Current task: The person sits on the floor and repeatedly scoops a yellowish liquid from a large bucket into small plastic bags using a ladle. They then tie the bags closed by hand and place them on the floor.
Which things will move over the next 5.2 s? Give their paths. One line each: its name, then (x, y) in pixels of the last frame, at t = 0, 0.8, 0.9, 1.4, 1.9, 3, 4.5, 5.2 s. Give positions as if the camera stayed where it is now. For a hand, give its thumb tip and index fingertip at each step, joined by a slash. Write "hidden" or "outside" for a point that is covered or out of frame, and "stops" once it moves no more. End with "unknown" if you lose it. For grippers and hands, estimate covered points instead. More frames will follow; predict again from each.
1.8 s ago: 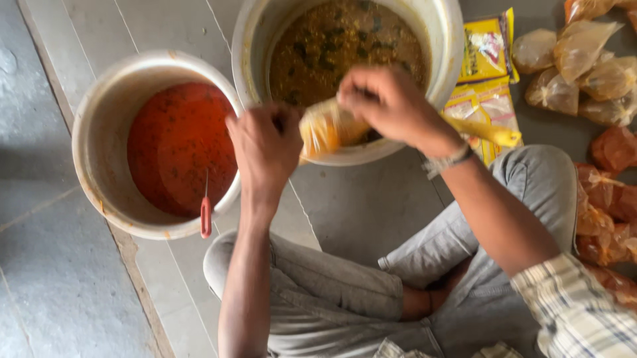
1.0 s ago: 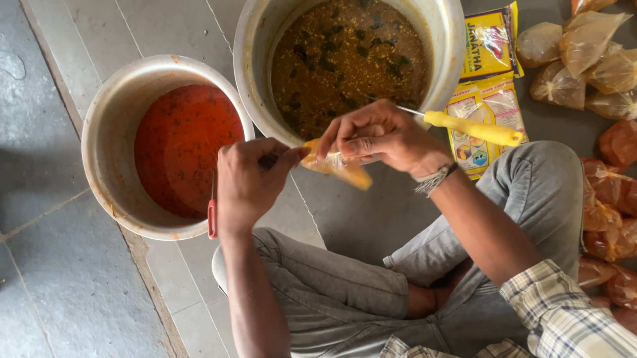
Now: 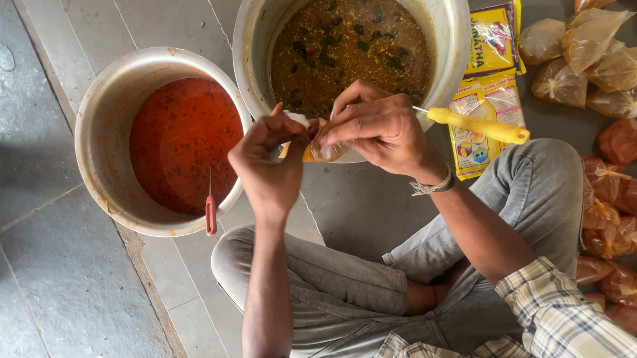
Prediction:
small plastic bag filled with yellow liquid: (320, 144) (330, 138) (333, 132) (320, 133) (348, 139) (321, 117) (333, 142) (323, 116)
left hand: (303, 130)/(299, 120) (324, 128)/(310, 108) (320, 125)/(311, 112) (309, 126)/(297, 116) (329, 126)/(337, 108) (337, 130)/(330, 123) (302, 116)/(307, 155) (305, 115)/(297, 153)
right hand: (329, 141)/(321, 139) (333, 120)/(336, 106) (335, 117)/(335, 108) (345, 130)/(323, 112) (344, 129)/(342, 123) (344, 126)/(338, 126) (333, 131)/(332, 132) (358, 106)/(351, 102)

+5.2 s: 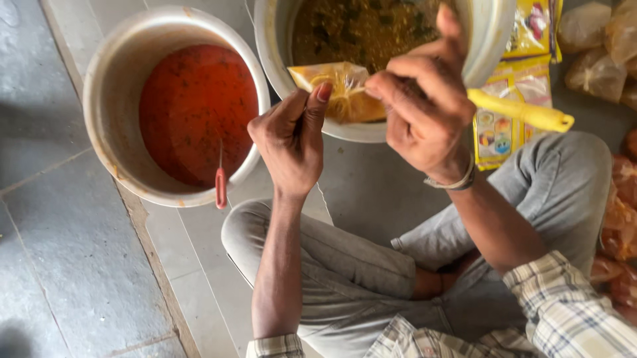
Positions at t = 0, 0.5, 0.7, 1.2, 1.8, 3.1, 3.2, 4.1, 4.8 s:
small plastic bag filled with yellow liquid: (340, 92) (316, 116) (332, 146) (352, 115) (361, 105) (361, 110) (362, 113) (338, 90) (341, 78)
left hand: (322, 89)/(310, 130) (304, 82)/(306, 114) (318, 85)/(312, 115) (330, 89)/(330, 90) (327, 97)/(315, 74) (335, 105)/(320, 64) (336, 106)/(322, 67) (328, 89)/(318, 86) (340, 94)/(332, 100)
right hand: (379, 84)/(373, 78) (350, 119)/(350, 123) (343, 123)/(346, 125) (350, 104)/(352, 100) (354, 89)/(361, 65) (355, 103)/(351, 97) (354, 102)/(350, 95) (347, 92)/(343, 84) (355, 92)/(344, 85)

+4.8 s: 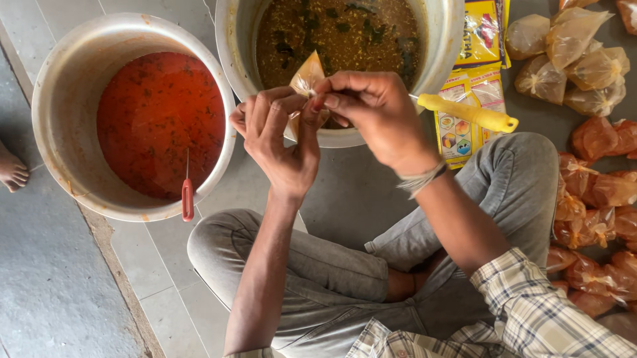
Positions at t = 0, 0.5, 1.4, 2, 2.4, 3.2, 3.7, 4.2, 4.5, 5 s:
small plastic bag filled with yellow liquid: (309, 87) (305, 93) outside outside stops
empty clear plastic bag: hidden hidden hidden hidden (520, 5) (347, 85) (368, 60) (366, 64) (381, 39) (383, 53)
left hand: (314, 101)/(307, 107) (279, 90)/(274, 102) (241, 92)/(248, 124) (261, 92)/(264, 113) (276, 91)/(276, 105) (306, 71)/(287, 46) (302, 60)/(268, 44) (339, 80)/(346, 65) (375, 89)/(371, 49) (338, 102)/(333, 64)
right hand: (329, 99)/(318, 92) (329, 85)/(322, 81) (598, 30)/(635, 3) (452, 98)/(452, 84) (573, 7)/outside (412, 88)/(425, 21) (409, 72)/(471, 18) (389, 89)/(415, 48) (418, 63)/(417, 60) (428, 68)/(442, 55)

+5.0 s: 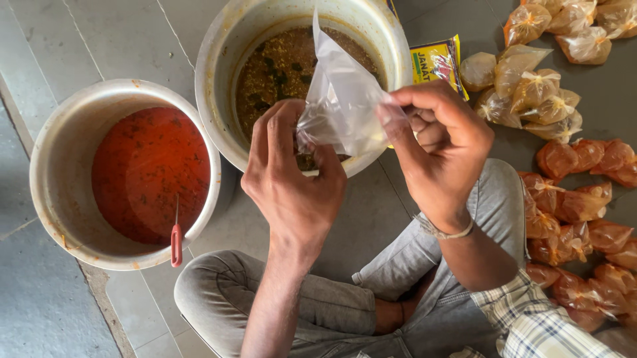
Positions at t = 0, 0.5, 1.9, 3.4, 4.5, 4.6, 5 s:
empty clear plastic bag: (343, 99) (346, 120) (349, 86) (375, 113) (268, 95) (249, 98) (209, 95)
ladle with yellow handle: (400, 140) (400, 140) (400, 140) (400, 140) (391, 138) (390, 139) (397, 86)
left hand: (309, 143)/(300, 112) (333, 144)/(328, 141) (310, 136)/(311, 127) (336, 138)/(329, 106) (231, 121)/(248, 87) (215, 116)/(227, 91) (196, 132)/(190, 95)
right hand: (384, 109)/(394, 98) (376, 141)/(387, 116) (416, 100)/(403, 86) (408, 83)/(413, 62) (383, 146)/(398, 120) (383, 150)/(394, 135) (407, 94)/(391, 76)

